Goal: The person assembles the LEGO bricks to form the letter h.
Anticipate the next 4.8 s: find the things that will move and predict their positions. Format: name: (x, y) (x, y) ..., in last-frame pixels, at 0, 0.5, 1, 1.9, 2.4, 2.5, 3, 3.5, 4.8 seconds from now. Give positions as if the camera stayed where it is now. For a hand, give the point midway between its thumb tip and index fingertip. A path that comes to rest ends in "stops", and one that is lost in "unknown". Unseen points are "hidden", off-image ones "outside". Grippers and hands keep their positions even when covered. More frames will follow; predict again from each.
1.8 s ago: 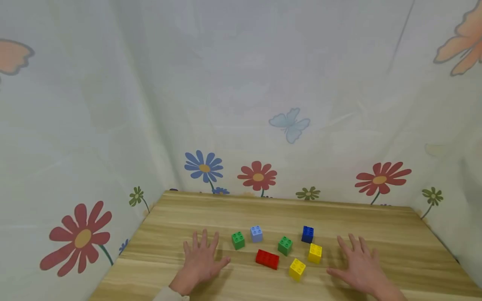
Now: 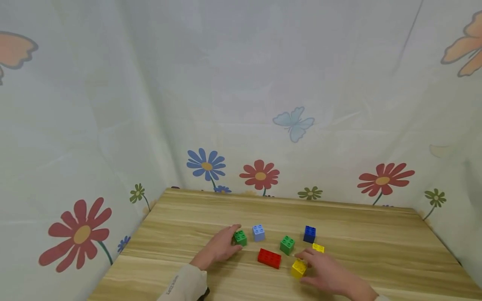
yellow square brick: (299, 268) (299, 269) (299, 268) (278, 253) (258, 239) (255, 237) (243, 236) (241, 236) (236, 234)
left hand: (238, 234) (238, 235) (238, 239) (235, 243) (233, 243) (233, 243) (232, 244) (232, 244) (233, 239)
right hand: (290, 266) (289, 267) (290, 266) (269, 249) (249, 236) (248, 234) (238, 233) (237, 232) (233, 231)

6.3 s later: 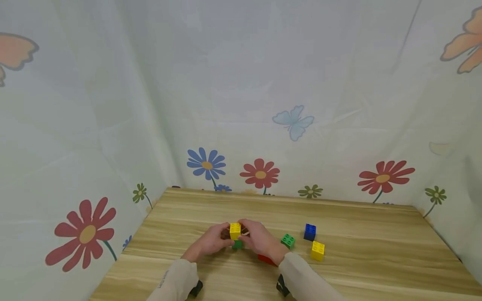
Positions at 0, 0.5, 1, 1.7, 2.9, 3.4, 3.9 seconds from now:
left hand: (232, 234) (231, 234) (232, 234) (233, 234) (232, 233) (237, 223) (249, 220)
right hand: (232, 229) (233, 228) (233, 228) (233, 229) (235, 228) (249, 223) (277, 224)

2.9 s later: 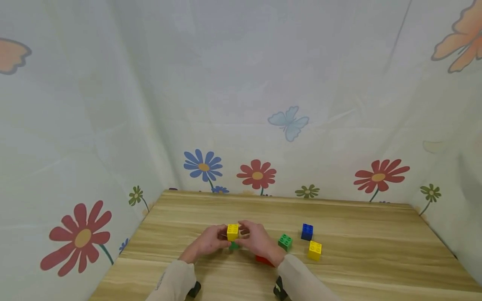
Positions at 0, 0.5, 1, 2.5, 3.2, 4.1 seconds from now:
left hand: (229, 235) (234, 224) (246, 221) (255, 226) (254, 230) (258, 233)
right hand: (232, 229) (246, 223) (275, 224) (301, 246) (302, 248) (303, 251)

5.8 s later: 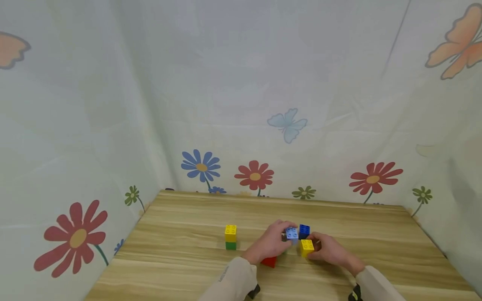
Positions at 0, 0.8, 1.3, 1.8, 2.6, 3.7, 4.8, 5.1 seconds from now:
light blue square brick: (291, 235) (302, 236) (305, 238) stops
left hand: (290, 233) (298, 233) (301, 235) stops

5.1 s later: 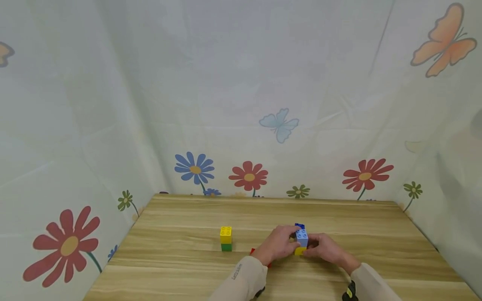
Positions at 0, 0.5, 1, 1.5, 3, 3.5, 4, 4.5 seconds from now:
left hand: (295, 235) (296, 236) (295, 235) (295, 235) (287, 231) (275, 233) (249, 230) (229, 226)
right hand: (294, 244) (294, 244) (294, 244) (294, 244) (296, 243) (300, 242) (306, 250) (293, 260)

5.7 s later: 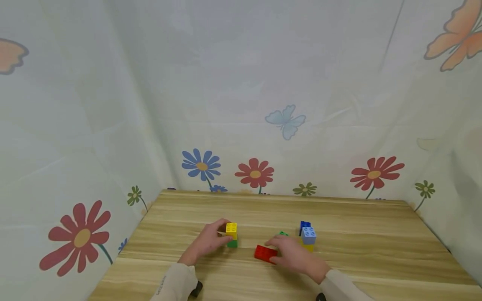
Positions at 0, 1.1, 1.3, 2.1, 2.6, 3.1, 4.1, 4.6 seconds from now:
green square brick: (233, 243) (234, 247) (235, 247) (241, 253) (248, 258) (255, 262) (259, 263) (261, 264)
yellow square brick: (231, 231) (234, 234) (234, 235) (241, 241) (247, 244) (255, 248) (259, 250) (260, 252)
long red brick: (265, 254) (264, 254) (264, 254) (267, 249) (271, 244) stops
left hand: (230, 229) (232, 233) (233, 234) (238, 240) (245, 244) (251, 248) (255, 251) (256, 251)
right hand: (262, 249) (257, 253) (257, 253) (259, 246) (261, 240) (265, 238) (265, 238) (261, 242)

